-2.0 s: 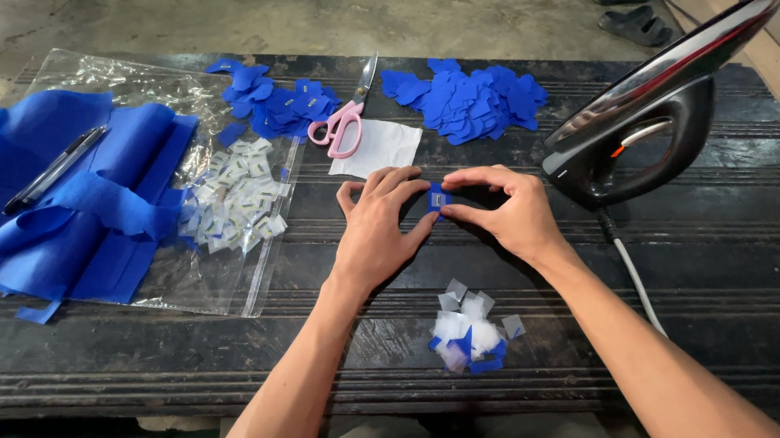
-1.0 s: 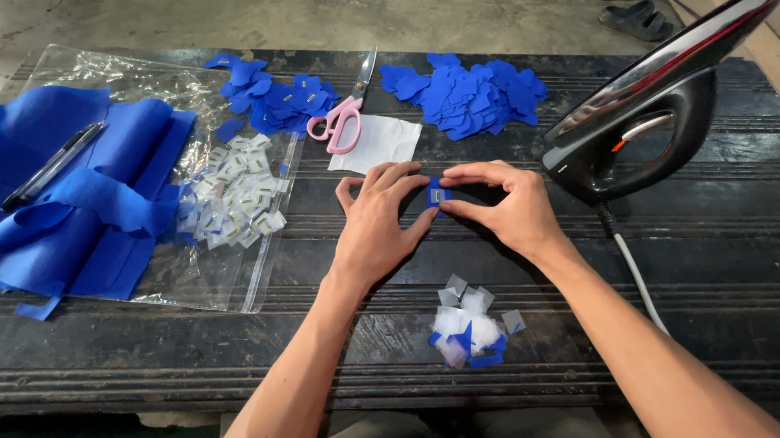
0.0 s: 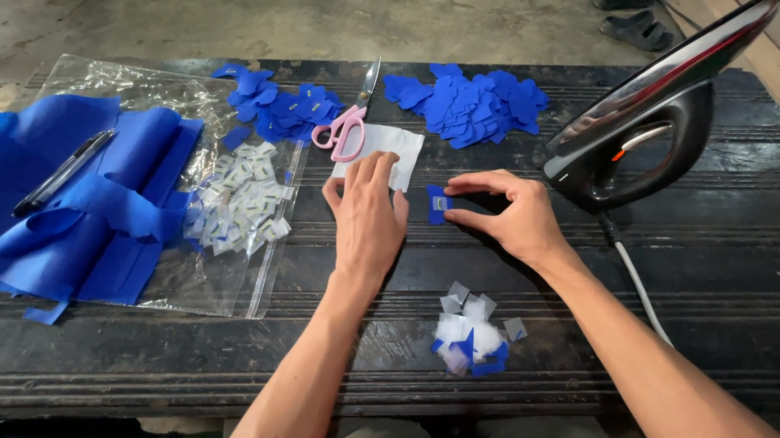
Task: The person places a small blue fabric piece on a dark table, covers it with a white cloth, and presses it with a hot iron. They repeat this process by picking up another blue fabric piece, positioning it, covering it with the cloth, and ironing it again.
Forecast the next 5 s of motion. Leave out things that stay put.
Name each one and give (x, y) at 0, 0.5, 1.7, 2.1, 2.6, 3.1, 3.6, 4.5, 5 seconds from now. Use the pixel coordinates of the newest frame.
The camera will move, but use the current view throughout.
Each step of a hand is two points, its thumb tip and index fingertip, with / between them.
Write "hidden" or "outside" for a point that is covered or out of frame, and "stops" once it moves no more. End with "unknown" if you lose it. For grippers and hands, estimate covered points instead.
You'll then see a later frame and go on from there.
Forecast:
black electric iron: (646, 119) (646, 119) (646, 119) (646, 119) (646, 119) (646, 119) (646, 119) (568, 108) (541, 185)
white pressing cloth: (385, 155) (386, 168) (446, 188) (445, 196) (444, 204) stops
left hand: (396, 196)/(396, 160) (382, 214)/(392, 185) (447, 224)/(450, 215) (403, 199)/(401, 185) (408, 208)/(405, 200) (450, 235)/(408, 201) (458, 231)/(409, 200) stops
right hand: (444, 216)/(449, 183) (446, 215)/(449, 179) (481, 175)/(486, 156) (479, 179)/(482, 160) (472, 199)/(470, 191) (471, 189)/(469, 185) (605, 167)/(643, 174) (599, 110)/(615, 107) (531, 149)/(559, 144)

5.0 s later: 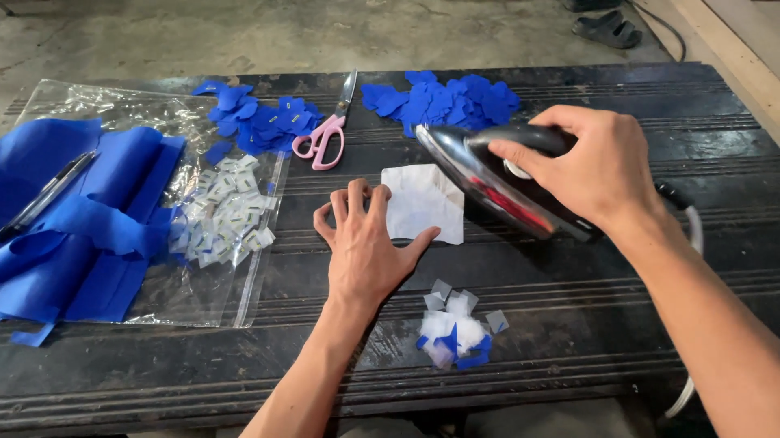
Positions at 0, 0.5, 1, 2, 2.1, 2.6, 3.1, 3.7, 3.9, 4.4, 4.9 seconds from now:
black electric iron: (512, 180) (502, 197) (505, 200) (506, 199) (504, 195) (506, 199) (505, 198) (535, 111) (548, 85) (585, 101) (591, 100)
left hand: (438, 233)/(388, 203) (442, 233)/(387, 201) (442, 234)/(389, 200) (440, 234)/(388, 200) (442, 233)/(387, 200) (441, 233)/(388, 200) (441, 234)/(387, 199) (441, 234)/(386, 202) (441, 234)/(387, 203) (441, 232)/(386, 201) (444, 232)/(390, 181)
right hand: (498, 146)/(525, 140) (493, 182)/(516, 152) (493, 188)/(513, 160) (497, 189)/(515, 158) (493, 185)/(514, 152) (497, 192)/(510, 163) (494, 189)/(516, 155) (561, 73)/(575, 84) (596, 62)/(602, 81) (637, 86)/(626, 111) (628, 113)/(635, 149)

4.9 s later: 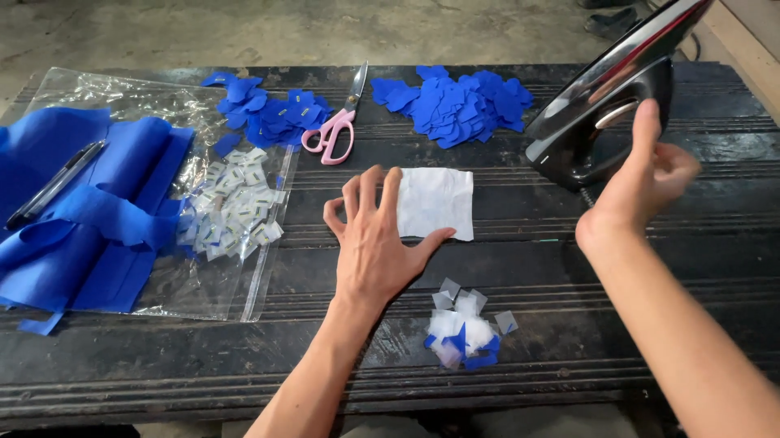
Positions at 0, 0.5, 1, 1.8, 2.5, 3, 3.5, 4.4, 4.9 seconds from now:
white pressing cloth: (434, 203) (433, 203) (431, 200) (425, 185) (418, 171) (396, 168) (380, 156) stops
left hand: (455, 232)/(400, 178) (428, 249)/(422, 206) (420, 242)/(421, 207) (434, 232)/(426, 198) (402, 196)/(411, 202) (429, 199)/(397, 186) (400, 176)/(375, 180) (427, 222)/(422, 200) (428, 226)/(423, 199)
right hand: (650, 114)/(654, 151) (503, 198)/(508, 193) (486, 206)/(474, 200) (473, 202)/(457, 202) (450, 213)/(440, 203) (448, 215)/(443, 204) (441, 220)/(441, 207) (439, 214)/(439, 198) (440, 213)/(439, 199)

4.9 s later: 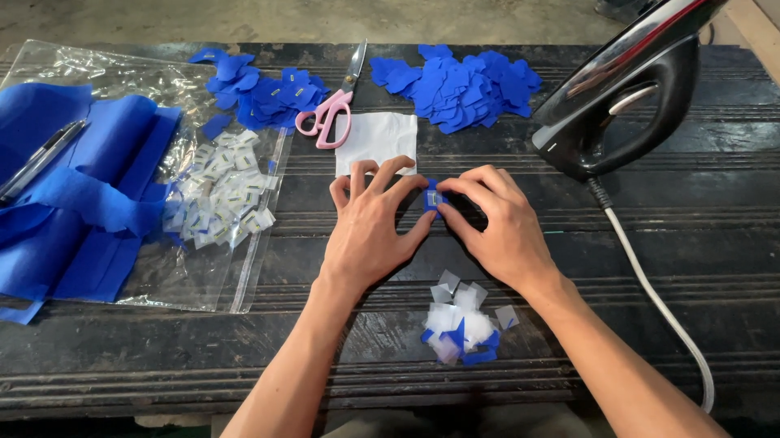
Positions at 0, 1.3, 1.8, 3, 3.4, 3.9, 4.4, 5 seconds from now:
small translucent label film: (435, 197) (434, 201) (455, 228) (442, 268) stops
left hand: (428, 218)/(423, 189) (429, 219)/(423, 188) (428, 217)/(422, 190) (444, 221)/(433, 155) (430, 209)/(417, 135) (427, 210)/(412, 137) (423, 203)/(407, 139) (425, 200)/(418, 180)
right hand: (442, 204)/(440, 189) (442, 204)/(442, 193) (461, 230)/(466, 223) (446, 193)/(458, 163) (436, 199)/(445, 178) (438, 206)/(446, 174) (445, 194)/(450, 173) (448, 187)/(445, 176)

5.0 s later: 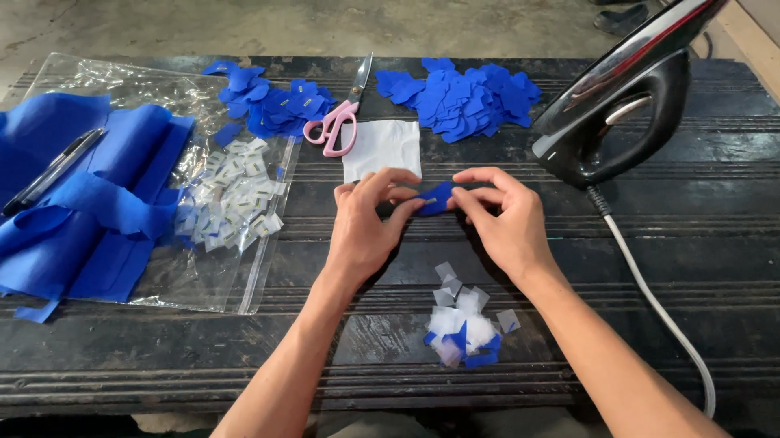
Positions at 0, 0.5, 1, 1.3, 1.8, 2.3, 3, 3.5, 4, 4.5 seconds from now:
small blue fabric piece: (436, 198) (320, 128) hidden hidden hidden hidden hidden hidden hidden hidden
small blue fabric piece: hidden hidden hidden hidden hidden (458, 125) (449, 182) (438, 200) (433, 199) (428, 198)
left hand: (428, 204)/(421, 185) (310, 135)/(314, 136) (282, 118)/(279, 102) (390, 163)/(400, 155) (395, 174)/(390, 171) (395, 171)/(389, 169) (390, 178)/(397, 167) (409, 205)/(431, 197) (396, 199)/(436, 184) (402, 198)/(419, 204)
right hand: (450, 191)/(447, 181) (413, 217)/(409, 182) (416, 216)/(411, 182) (416, 216)/(411, 185) (440, 166)/(446, 143) (439, 154)/(449, 134) (468, 184)/(469, 191) (458, 205)/(443, 200) (455, 208)/(446, 209) (452, 208)/(442, 204)

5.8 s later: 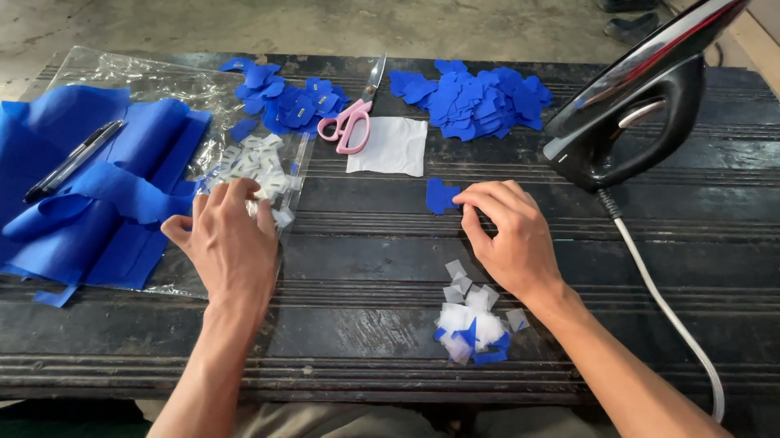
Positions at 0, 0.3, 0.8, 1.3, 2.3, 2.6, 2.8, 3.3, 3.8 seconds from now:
small translucent label film: hidden hidden hidden (312, 181) (318, 178) (320, 178) (353, 180) (444, 183) (454, 191)
left hand: (262, 206)/(255, 190) (238, 198)/(242, 186) (243, 227)/(239, 212) (270, 219)/(269, 188) (322, 191)/(314, 177) (322, 183)/(322, 186) (343, 161)/(343, 160) (441, 172)/(450, 169) (449, 188)/(457, 168)
right hand: (468, 205)/(455, 206) (467, 204)/(457, 206) (466, 205)/(456, 206) (466, 205)/(456, 208) (467, 205)/(457, 206) (468, 204)/(458, 206) (463, 205)/(455, 205) (472, 196)/(459, 187) (457, 202)/(456, 182)

